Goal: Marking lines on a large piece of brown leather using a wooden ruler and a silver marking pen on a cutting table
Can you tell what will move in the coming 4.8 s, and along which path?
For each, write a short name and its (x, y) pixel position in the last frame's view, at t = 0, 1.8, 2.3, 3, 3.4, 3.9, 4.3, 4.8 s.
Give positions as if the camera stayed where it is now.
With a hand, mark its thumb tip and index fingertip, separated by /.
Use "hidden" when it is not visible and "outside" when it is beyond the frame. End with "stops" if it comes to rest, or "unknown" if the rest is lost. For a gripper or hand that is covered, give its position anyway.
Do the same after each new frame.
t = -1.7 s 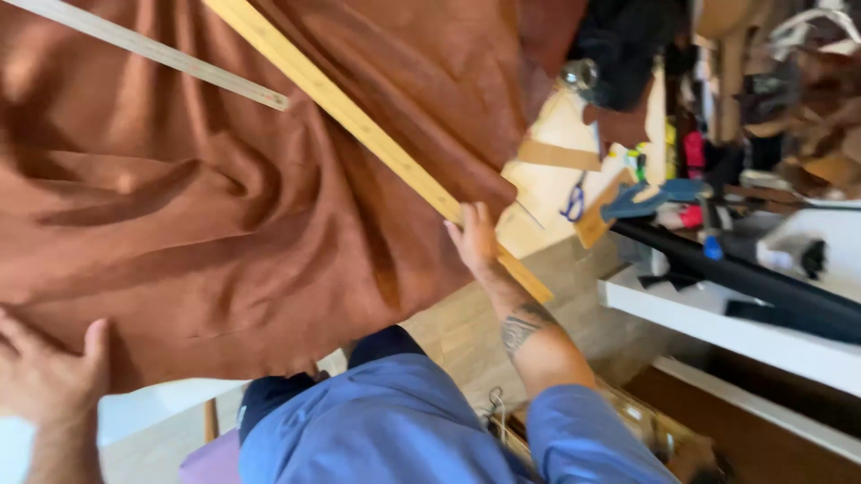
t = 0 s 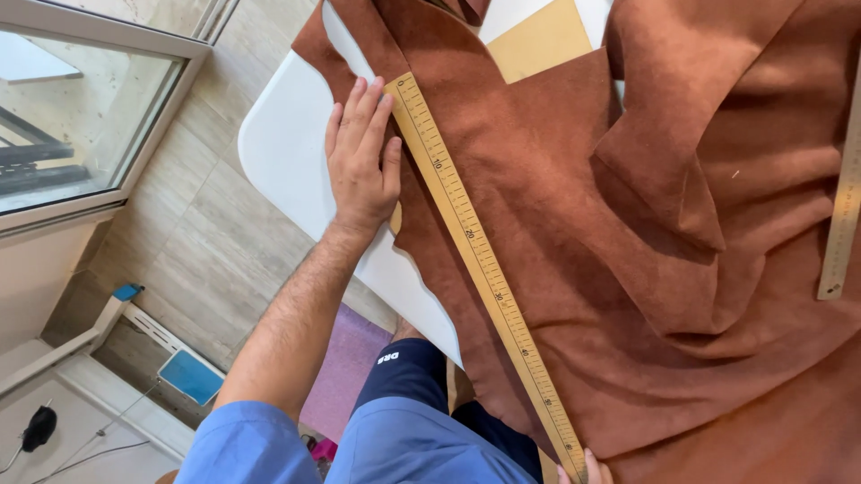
long wooden ruler: (488, 276) (496, 262) (494, 277) (478, 350) (513, 307) (453, 235) (446, 205) (445, 211)
silver craft knife: outside outside outside outside (667, 476) (534, 330) (466, 262) (474, 263)
left hand: (391, 135)/(392, 95) (428, 141)/(398, 81) (426, 141)/(413, 84) (499, 151)/(497, 111) (422, 141)/(399, 84) (378, 132)/(359, 69) (359, 102)/(339, 51) (382, 147)/(345, 94)

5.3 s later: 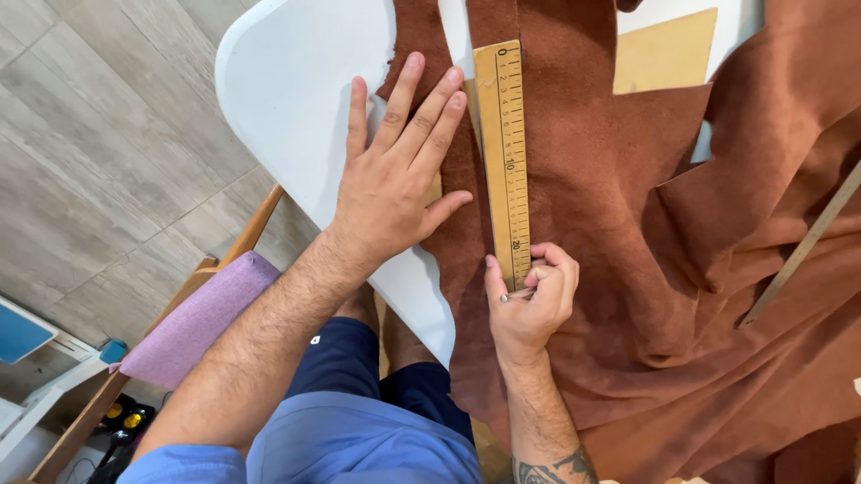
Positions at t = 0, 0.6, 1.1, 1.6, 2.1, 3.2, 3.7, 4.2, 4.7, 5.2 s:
long wooden ruler: (511, 235) (494, 260) (515, 269) (515, 272) (510, 267) (503, 263) (502, 260) (508, 257) (498, 260) (503, 269)
silver craft knife: (515, 296) (527, 388) (534, 386) (543, 396) (536, 389) (528, 393) (525, 393) (514, 382) (521, 406) (530, 407)
left hand: (470, 204)/(463, 95) (555, 169)/(552, 119) (515, 280)/(515, 233) (507, 284)/(507, 233) (507, 282)/(506, 232) (511, 288)/(510, 237) (514, 286)/(514, 237) (509, 284)/(514, 234) (506, 282)/(509, 237) (503, 282)/(501, 235)
right hand: (495, 254)/(530, 288) (510, 351)/(539, 378) (527, 348)/(542, 373) (535, 351)/(549, 381) (529, 347)/(544, 375) (519, 349)/(536, 376) (515, 351)/(533, 376) (501, 346)/(526, 367) (506, 357)/(529, 385) (517, 365)/(538, 391)

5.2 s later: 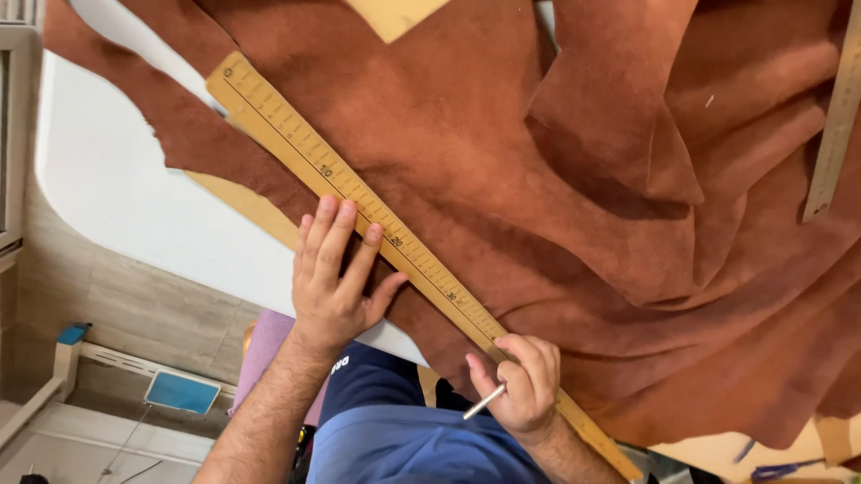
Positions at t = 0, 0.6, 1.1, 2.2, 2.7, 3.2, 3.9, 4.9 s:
long wooden ruler: (410, 258) (421, 264) (425, 264) (454, 296) (456, 300) (454, 296) (453, 295) (440, 272)
silver craft knife: (487, 399) (503, 383) (508, 383) (501, 384) (505, 394) (502, 386) (501, 385) (509, 383)
right hand: (470, 353)/(502, 376) (490, 347)/(512, 330) (495, 345)/(518, 328) (483, 350)/(505, 339) (485, 357)/(506, 348) (483, 349)/(505, 341) (483, 348)/(504, 339) (495, 344)/(516, 329)

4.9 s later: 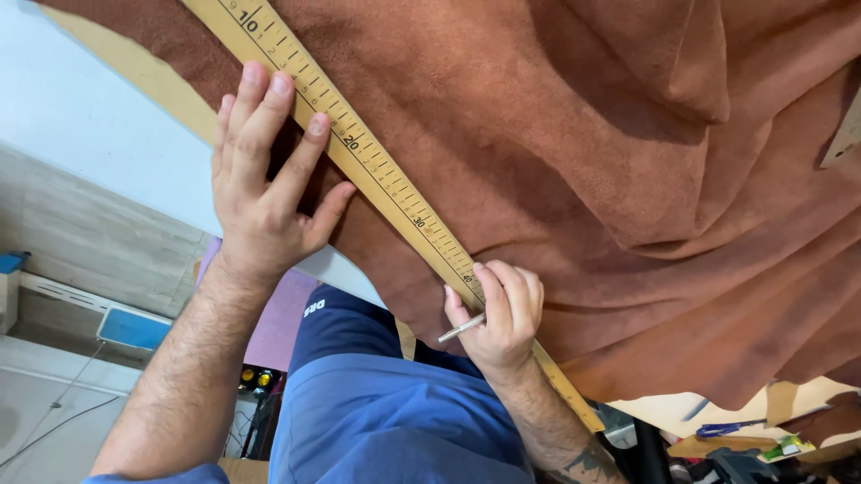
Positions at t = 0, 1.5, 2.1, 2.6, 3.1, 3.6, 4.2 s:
long wooden ruler: (390, 191) (356, 165) (319, 141) (325, 133) (344, 140) (328, 147) (234, 147)
silver craft knife: (464, 327) (470, 331) outside outside outside (463, 143) (210, 60)
large brown leather hide: (632, 175) (632, 175) (662, 22) (639, 12) (588, 16) stops
left hand: (351, 184)/(327, 118) (312, 169)/(313, 116) (314, 136)/(301, 117) (320, 130)/(307, 106) (331, 133)/(319, 111) (320, 140)/(305, 118) (241, 127)/(254, 126)
right hand: (452, 283)/(477, 268) (453, 292)/(484, 265) outside outside unknown

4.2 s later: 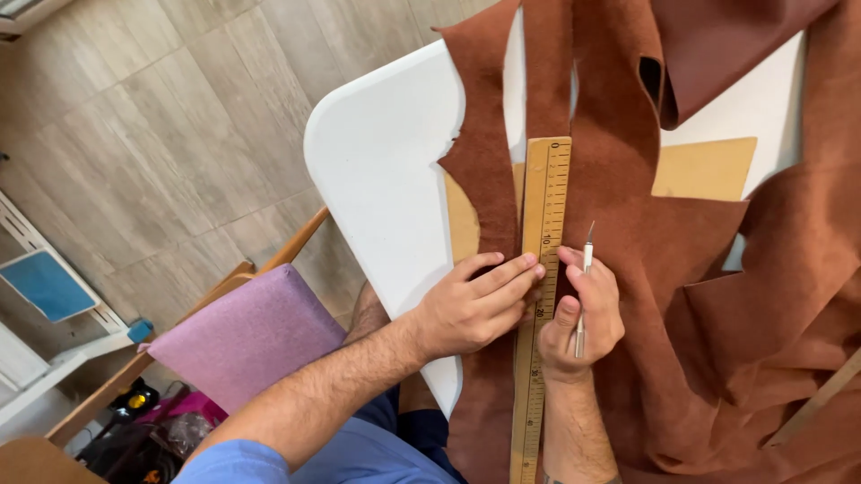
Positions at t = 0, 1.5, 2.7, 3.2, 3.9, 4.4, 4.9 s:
long wooden ruler: (537, 316) (542, 330) (536, 343) (541, 339) (543, 339) (548, 317) (548, 317)
silver craft knife: (584, 289) (573, 276) (574, 272) (582, 272) (564, 345) (549, 341) (548, 343)
large brown leather hide: (706, 323) (739, 342) (725, 338) (728, 357) (721, 359) (710, 349) (702, 347)
left hand: (536, 301)/(530, 296) (508, 290)/(512, 249) (509, 281)/(509, 268) (541, 309)/(536, 260) (548, 338)/(524, 253) (513, 286)/(517, 249) (512, 289)/(517, 253)
right hand: (578, 302)/(572, 264) (537, 267)/(554, 255) (549, 272)/(556, 250) (569, 283)/(562, 253) (559, 331)/(560, 324) (549, 323)/(544, 318) (547, 321)/(540, 324)

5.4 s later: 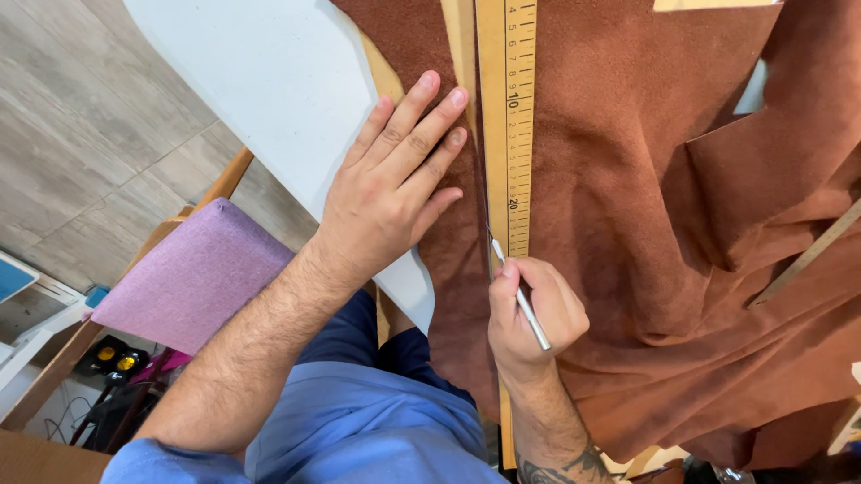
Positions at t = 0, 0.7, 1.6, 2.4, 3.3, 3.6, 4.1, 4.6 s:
long wooden ruler: (510, 215) (510, 215) (510, 215) (509, 282) (504, 222) (504, 222) (500, 174) (486, 142)
silver craft knife: (518, 289) (506, 234) (547, 343) (541, 358) (652, 137) (665, 128) (557, 170) (550, 159)
large brown leather hide: (706, 215) (701, 205) (703, 232) (660, 308) (746, 232) (739, 220) (725, 210) (725, 210)
left hand: (464, 181)/(466, 132) (463, 185)/(458, 135) (471, 230)/(470, 193) (484, 324)/(483, 282) (489, 199)/(485, 154) (483, 198)/(479, 155) (466, 36)/outside (459, 17)/outside
right hand: (518, 263)/(507, 272) (507, 210)/(501, 208) (555, 333)/(538, 322) (493, 348)/(533, 341) (593, 130)/(629, 129) (600, 116)/(635, 116) (494, 169)/(535, 153) (501, 150)/(532, 142)

